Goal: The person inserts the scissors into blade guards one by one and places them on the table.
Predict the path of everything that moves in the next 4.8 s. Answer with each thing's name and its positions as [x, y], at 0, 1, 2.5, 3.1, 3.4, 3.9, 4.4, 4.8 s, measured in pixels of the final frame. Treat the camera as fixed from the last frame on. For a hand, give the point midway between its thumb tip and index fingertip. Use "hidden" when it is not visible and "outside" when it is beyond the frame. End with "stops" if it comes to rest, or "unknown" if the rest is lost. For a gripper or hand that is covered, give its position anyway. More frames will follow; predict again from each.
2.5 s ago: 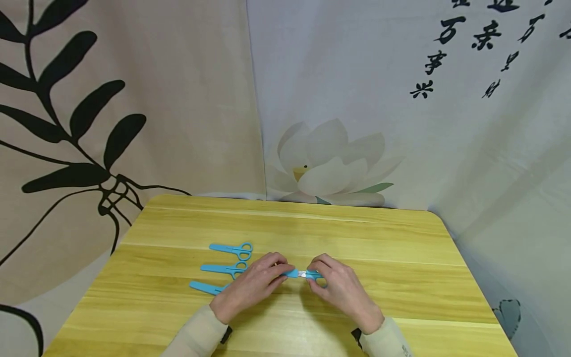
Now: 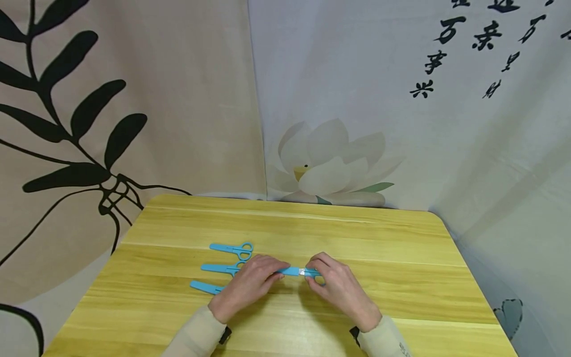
blue-handled scissors: [308, 273] [307, 273] [304, 274] [302, 275] [300, 275] [288, 270] [262, 249] [247, 239]
blue plastic blade guard: [286, 271] [286, 271] [288, 271] [286, 274] [284, 274] [272, 267] [247, 247] [231, 237]
left hand: [282, 272] [285, 272] [288, 272] [286, 275] [285, 275] [274, 268] [247, 248] [234, 239]
right hand: [301, 275] [299, 275] [298, 275] [296, 277] [294, 277] [298, 264] [311, 261] [311, 263]

